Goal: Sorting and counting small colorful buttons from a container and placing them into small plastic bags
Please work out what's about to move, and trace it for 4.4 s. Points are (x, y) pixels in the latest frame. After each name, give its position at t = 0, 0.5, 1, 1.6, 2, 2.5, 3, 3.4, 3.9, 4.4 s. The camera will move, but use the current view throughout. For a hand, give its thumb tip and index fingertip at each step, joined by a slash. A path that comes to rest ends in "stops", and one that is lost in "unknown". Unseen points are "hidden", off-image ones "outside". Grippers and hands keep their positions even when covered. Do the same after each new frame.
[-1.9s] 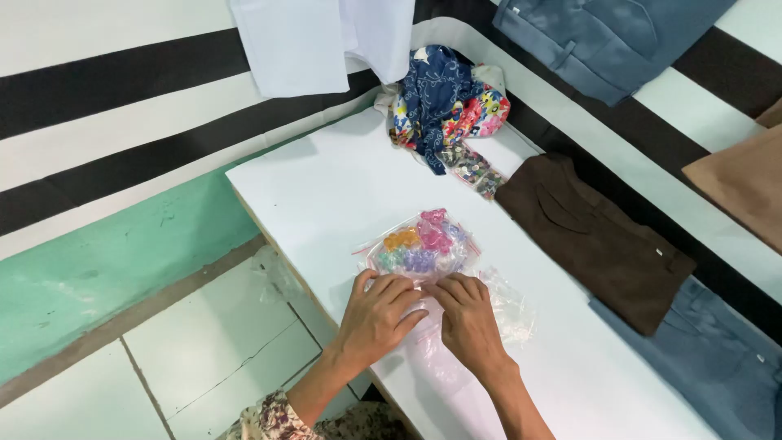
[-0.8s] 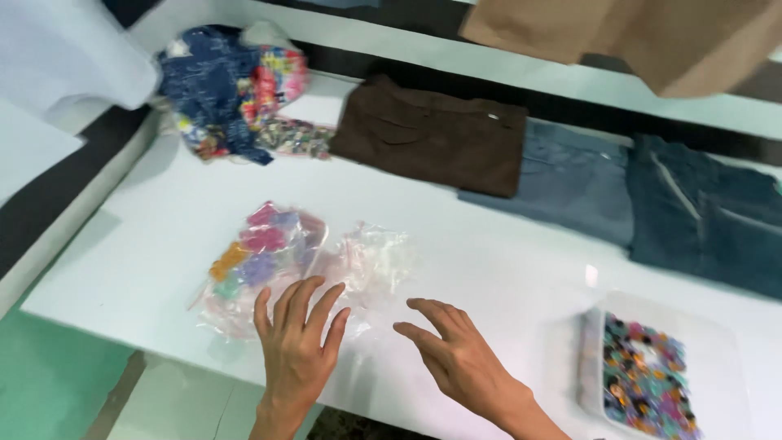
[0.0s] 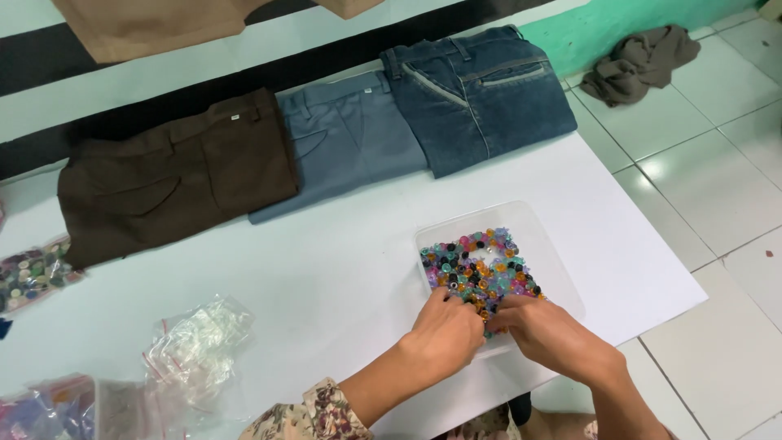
black button: hidden hidden hidden hidden (360, 291) (319, 309) stops
black button: hidden hidden hidden hidden (373, 297) (335, 303) stops
left hand: (483, 337)/(462, 346) (452, 276)/(457, 277) (449, 260)/(452, 259) (453, 261)/(452, 255) (356, 304)/(352, 291) (317, 317)/(314, 304) (420, 286)/(424, 284) (443, 274)/(446, 275) (443, 273)/(447, 267) (322, 331)/(312, 321)
right hand: (512, 325)/(489, 336) (514, 271)/(495, 270) (494, 265)/(481, 262) (478, 265)/(473, 258) (374, 305)/(370, 298) (336, 308)/(336, 303) (455, 278)/(449, 270) (477, 283)/(467, 282) (473, 283)/(465, 277) (406, 305)/(397, 291)

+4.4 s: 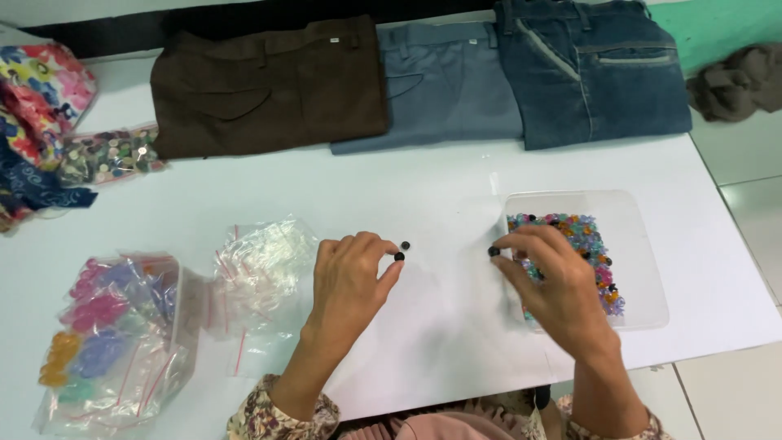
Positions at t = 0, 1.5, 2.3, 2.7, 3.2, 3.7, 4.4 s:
black button: (494, 251) (407, 263) stops
black button: hidden hidden hidden (444, 287) (409, 282) stops
left hand: (399, 267)/(392, 254) (522, 257)/(525, 263) (506, 265)/(501, 263) (386, 293)/(392, 288) (389, 288)/(389, 280) (489, 270)/(492, 267) (513, 256)/(518, 258)
right hand: (500, 259)/(496, 242) (558, 287)/(551, 274) (546, 263)/(547, 251) (447, 295)/(444, 277) (412, 286)/(409, 276) (524, 284)/(517, 277) (534, 287)/(537, 289)

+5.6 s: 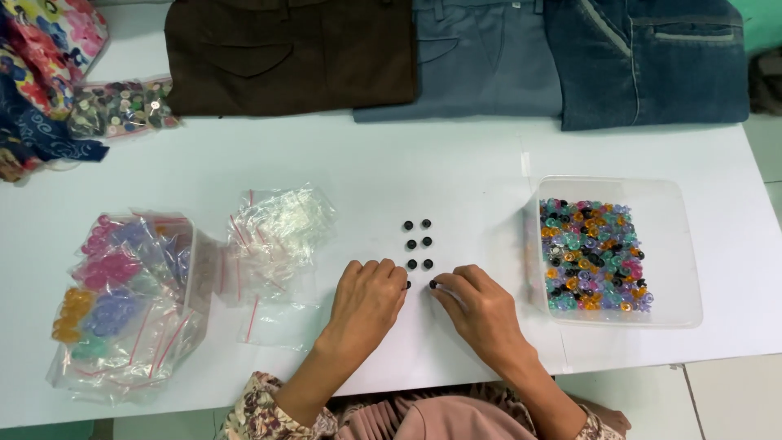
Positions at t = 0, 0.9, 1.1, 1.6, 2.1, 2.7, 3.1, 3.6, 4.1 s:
small clear zip bag with red seal: (282, 323) (282, 323) (282, 323) (282, 323) (282, 323) (282, 323) (282, 323) (282, 323) (363, 332)
left hand: (401, 286)/(394, 291) (545, 257)/(544, 259) (551, 255)/(554, 263) (560, 278)/(558, 284) (565, 268)/(569, 274) (416, 319)/(407, 317) (391, 332)/(383, 322) (286, 358)/(284, 357) (293, 353)/(311, 345)
right hand: (436, 289)/(440, 278) (577, 268)/(576, 256) (578, 273)/(574, 275) (600, 232)/(600, 231) (614, 229)/(616, 224) (440, 317)/(439, 306) (422, 318)/(416, 305) (341, 352)/(333, 343) (373, 333)/(374, 337)

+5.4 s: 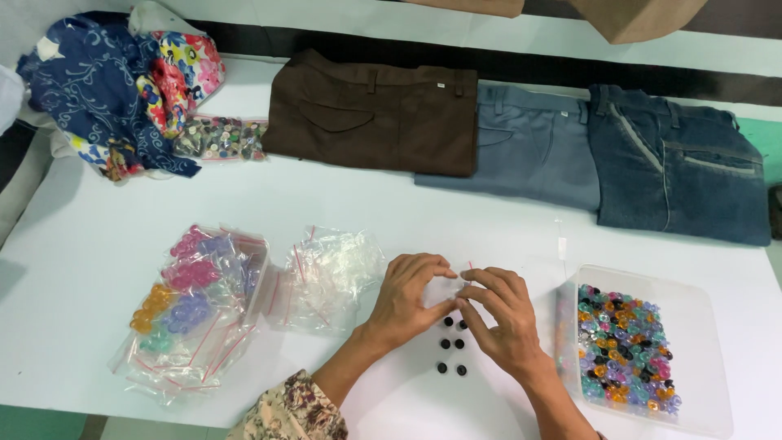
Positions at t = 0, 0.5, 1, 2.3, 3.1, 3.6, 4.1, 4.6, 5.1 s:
small clear zip bag with red seal: (445, 290) (440, 289) (434, 277) (440, 288) (437, 278) (440, 284) (435, 278) (432, 276) (443, 290)
left hand: (464, 301)/(453, 276) (458, 308)/(459, 272) (445, 293)/(440, 253) (453, 297)/(448, 263) (445, 287)/(439, 252) (449, 292)/(445, 259) (444, 287)/(439, 252) (442, 284)/(435, 250) (454, 297)/(450, 265)
right hand: (460, 298)/(461, 295) (466, 303)/(454, 286) (461, 287)/(464, 274) (464, 282)/(461, 268) (461, 293)/(459, 280) (470, 280)/(465, 266) (471, 283)/(469, 268) (452, 318)/(448, 308) (473, 289)/(470, 274)

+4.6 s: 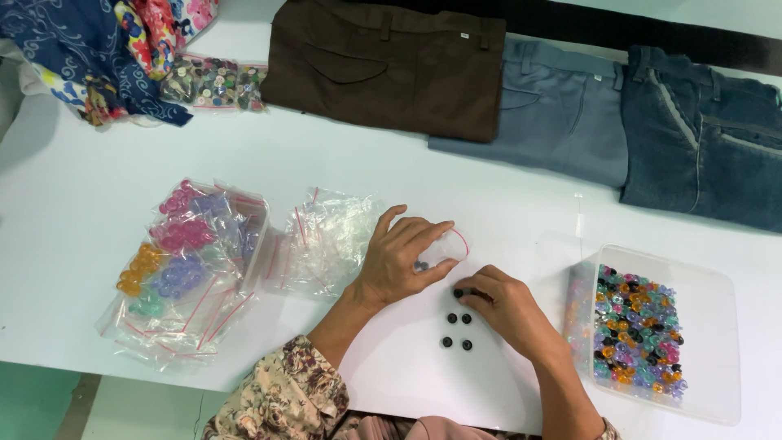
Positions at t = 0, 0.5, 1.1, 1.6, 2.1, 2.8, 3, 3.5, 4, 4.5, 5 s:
small clear zip bag with red seal: (442, 251) (454, 266) (453, 263) (442, 245) (457, 266) (457, 268) (448, 253) (446, 254) (462, 275) (464, 277) (455, 264)
left hand: (455, 261)/(452, 224) (468, 275)/(466, 241) (466, 273)/(465, 238) (453, 252)/(448, 220) (469, 275)/(468, 243) (468, 277)/(467, 242) (460, 257)/(452, 228) (458, 259)/(451, 231) (473, 279)/(472, 249) (477, 285)/(476, 251) (472, 279)/(447, 255)
right hand: (463, 296)/(459, 285) (490, 269)/(488, 252) (491, 273)/(490, 262) (458, 324)/(450, 321) (491, 277)/(492, 261) (487, 279)/(486, 264) (462, 331)/(457, 304) (457, 350)/(448, 349) (493, 293)/(493, 277) (496, 289)/(498, 270) (455, 294)/(463, 262)

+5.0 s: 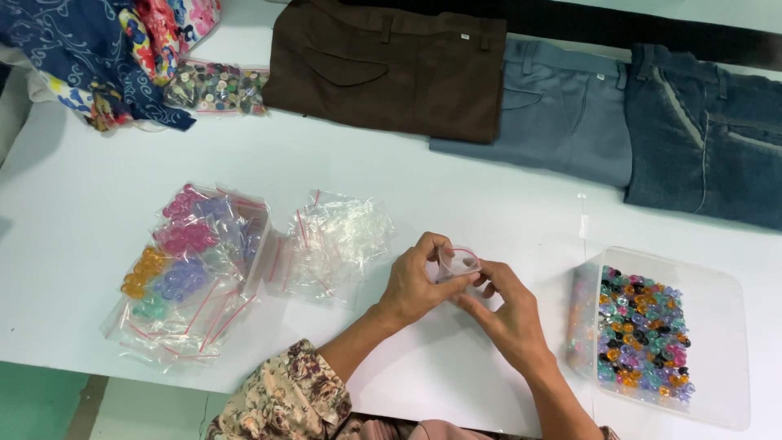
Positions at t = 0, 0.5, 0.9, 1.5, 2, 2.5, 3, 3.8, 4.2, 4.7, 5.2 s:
small clear zip bag with red seal: (457, 265) (491, 263) (499, 260) (495, 268) (499, 274) (500, 267) (497, 272) (496, 264) (486, 277) stops
left hand: (474, 280)/(448, 257) (476, 286)/(468, 273) (479, 294)/(475, 279) (470, 272)/(468, 268) (475, 288)/(471, 276) (478, 295)/(477, 284) (479, 292)/(476, 284) (473, 274)/(473, 273) (474, 280)/(473, 273) (476, 283)/(472, 287) (477, 284)/(471, 281)
right hand: (457, 296)/(465, 263) (487, 272)/(483, 266) (512, 258)/(495, 270) (486, 271)/(488, 266) (487, 280)/(497, 247) (499, 268)/(509, 243) (516, 265)/(506, 273) (498, 269)/(495, 266) (496, 273)/(490, 276) stops

